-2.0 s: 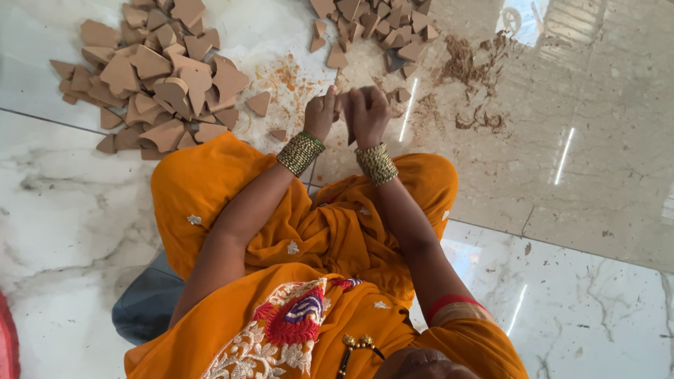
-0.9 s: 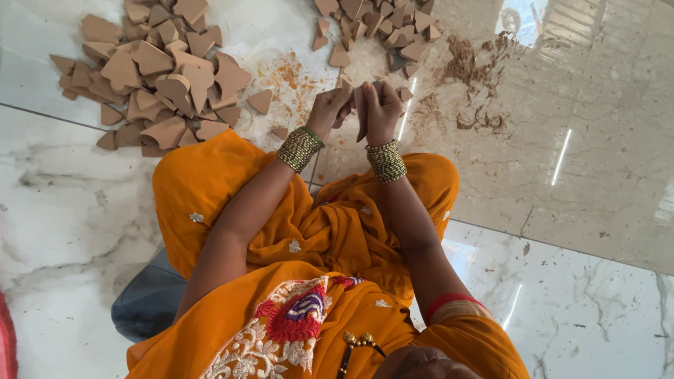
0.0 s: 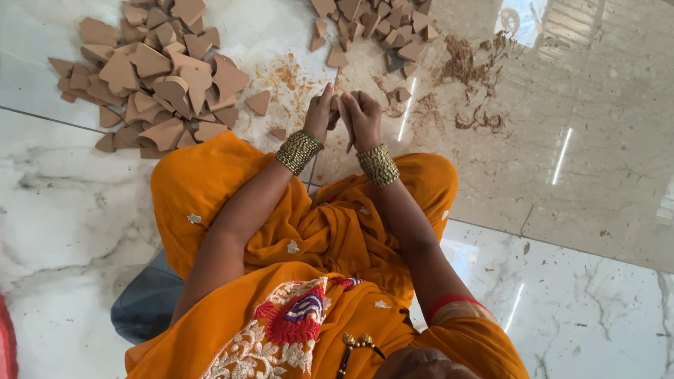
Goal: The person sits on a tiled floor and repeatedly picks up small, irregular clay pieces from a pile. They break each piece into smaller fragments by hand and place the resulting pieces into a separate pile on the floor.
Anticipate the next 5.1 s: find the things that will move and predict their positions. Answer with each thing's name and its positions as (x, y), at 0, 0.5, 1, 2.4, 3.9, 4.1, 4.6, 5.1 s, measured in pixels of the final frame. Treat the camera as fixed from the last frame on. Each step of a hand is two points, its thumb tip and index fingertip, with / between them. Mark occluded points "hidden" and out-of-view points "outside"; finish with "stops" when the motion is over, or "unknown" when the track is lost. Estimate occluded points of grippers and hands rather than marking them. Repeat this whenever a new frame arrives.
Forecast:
dark brown sandpaper sheet: (349, 120) (357, 104) (387, 96) (344, 122) (318, 137) (324, 130) (316, 141) (321, 132)
small clay fragment: (335, 103) (309, 89) hidden (285, 102) stops
small angular clay fragment: (402, 95) (402, 95) (414, 89) (329, 101) (304, 118) (308, 122) (303, 121) (312, 124)
left hand: (330, 82)/(330, 112) (320, 79)/(305, 97) (281, 84)/(272, 77) (328, 69)/(333, 70) (300, 91)/(311, 103) (303, 92)/(312, 110) (299, 94)/(309, 111) (296, 98)/(309, 106)
right hand: (348, 92)/(348, 106) (359, 83)/(363, 92) (388, 85)/(403, 89) (348, 82)/(337, 99) (316, 113)/(316, 117) (322, 108)/(323, 115) (318, 113)/(320, 115) (324, 108)/(332, 113)

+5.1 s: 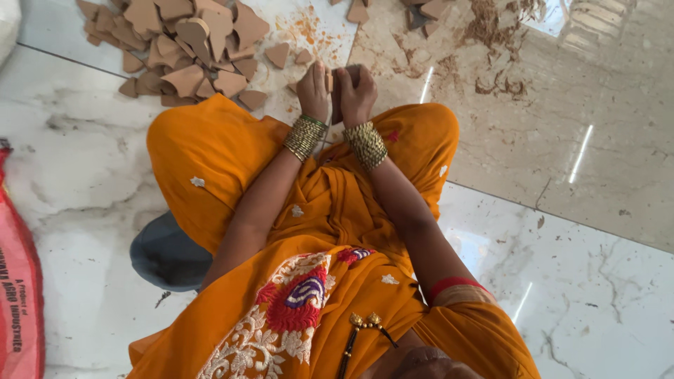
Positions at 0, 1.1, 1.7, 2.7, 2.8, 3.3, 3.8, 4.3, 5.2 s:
dark brown sandpaper sheet: (337, 96) (338, 95) (334, 97) (354, 80) (354, 82) (346, 87) (338, 76) stops
small angular clay fragment: (329, 81) (326, 78) (322, 79) (324, 59) (325, 61) (323, 66) (323, 75) stops
left hand: (314, 57)/(326, 68) (316, 53)/(329, 67) (315, 57)/(326, 70) (334, 57)/(334, 50) (330, 53)/(334, 53) (309, 45)/(324, 69) (320, 57)/(334, 75) (327, 58)/(331, 71) (319, 52)/(333, 66)
right hand: (341, 70)/(348, 76) (342, 69)/(342, 76) (340, 68)/(344, 72) (360, 58)/(357, 54) (360, 57)/(356, 56) (351, 59)/(353, 71) (336, 75)/(337, 69) stops

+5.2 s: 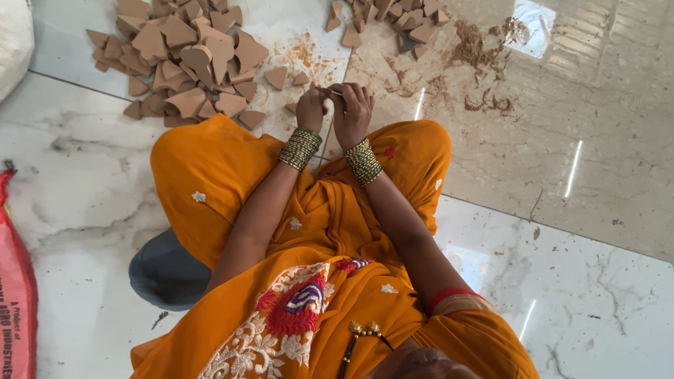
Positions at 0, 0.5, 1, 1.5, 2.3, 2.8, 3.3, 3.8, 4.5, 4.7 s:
dark brown sandpaper sheet: (334, 94) (337, 106) (338, 103) (327, 113) (344, 94) (339, 81) (329, 95) (348, 92) (328, 107) (335, 102)
small angular clay fragment: (321, 93) (319, 94) (317, 95) (316, 96) (324, 94) (317, 94) (312, 89) (334, 101) (320, 95) (325, 97)
left hand: (315, 74)/(329, 88) (330, 74)/(335, 92) (323, 74)/(329, 100) (314, 70)/(320, 96) (317, 71)/(325, 96) (306, 70)/(322, 89) (303, 67)/(318, 69) (334, 78)/(336, 104) (314, 67)/(320, 99) (324, 70)/(326, 103)
right hand: (334, 95)/(334, 88) (339, 85)/(340, 93) (339, 85)/(345, 97) (332, 92)/(341, 101) (358, 74)/(348, 74) (346, 87)/(348, 84) (342, 102)/(330, 94) (356, 87)/(355, 83) (330, 85)/(335, 98) (343, 78)/(343, 90)

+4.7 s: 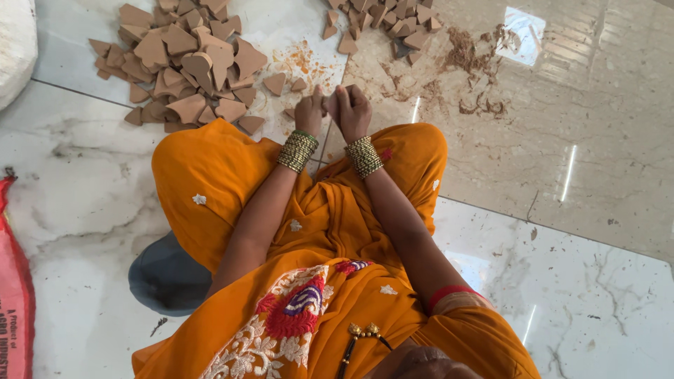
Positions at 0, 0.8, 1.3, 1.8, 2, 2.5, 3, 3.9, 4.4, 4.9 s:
dark brown sandpaper sheet: (333, 107) (328, 112) (327, 115) (331, 107) (328, 112) (391, 101) (364, 103) (358, 101) (360, 97) (321, 114)
pointed clay shard: (347, 44) (347, 44) (347, 44) (347, 44) (347, 44) (347, 44) (348, 43) (330, 69) (328, 75) (309, 97)
left hand: (321, 77)/(324, 109) (305, 76)/(317, 79) (316, 84)/(321, 75) (324, 91)/(333, 84) (314, 84)/(322, 90) (287, 76)/(280, 66) (339, 55)/(350, 45) (332, 72)/(325, 65) (316, 71)/(319, 70) (297, 75)/(305, 69)
right hand: (340, 84)/(340, 96) (327, 90)/(327, 103) (329, 91)/(327, 99) (334, 85)/(331, 99) (335, 89)/(334, 104) (409, 73)/(396, 92) (377, 76)/(366, 89) (369, 73)/(362, 89) (366, 67)/(358, 81) (323, 88)/(322, 102)

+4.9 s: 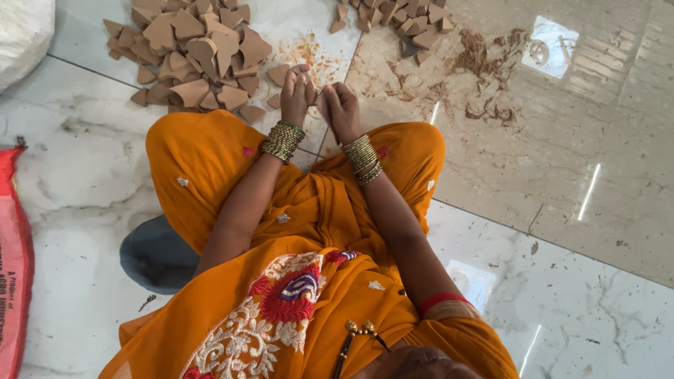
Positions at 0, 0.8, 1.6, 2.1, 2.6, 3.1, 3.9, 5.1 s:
dark brown sandpaper sheet: (325, 109) (323, 109) (334, 102) (325, 107) (338, 102) (328, 108) (335, 106) (355, 103)
pointed clay shard: (309, 89) (312, 91) (317, 91) (315, 99) (323, 101) (319, 99) (320, 101) (320, 88)
left hand: (305, 69)/(313, 63) (312, 77)/(317, 67) (325, 76)/(324, 79) (316, 77)/(323, 87) (325, 80)/(335, 79) (324, 82)/(332, 79) (326, 91)/(328, 87) (316, 71)/(329, 71)
right hand: (329, 83)/(327, 97) (330, 84)/(332, 96) (328, 85)/(333, 88) (331, 86)/(330, 99) (342, 77)/(337, 91) (339, 80)/(337, 95) (346, 77)/(342, 94) (361, 65)/(349, 87)

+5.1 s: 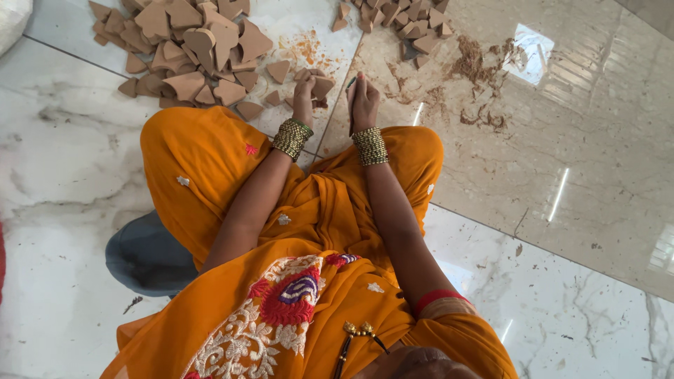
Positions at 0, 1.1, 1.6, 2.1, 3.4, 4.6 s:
dark brown sandpaper sheet: (352, 103) (359, 95) (360, 100) (359, 106) (344, 107) (367, 88)
pointed clay shard: (321, 87) (330, 98) hidden hidden hidden hidden
triangular clay shard: (278, 71) (278, 71) (278, 71) (266, 60) (270, 57) (270, 57)
left hand: (313, 68)/(326, 70) (339, 82)/(343, 93) (314, 88)/(317, 65) (300, 64)/(299, 30) (369, 44)/(375, 1) (344, 53)/(339, 51)
right hand: (360, 65)/(347, 87) (371, 59)/(359, 82) (379, 59)/(368, 87) (374, 71)/(362, 94) (365, 83)/(346, 91) (393, 52)/(378, 77)

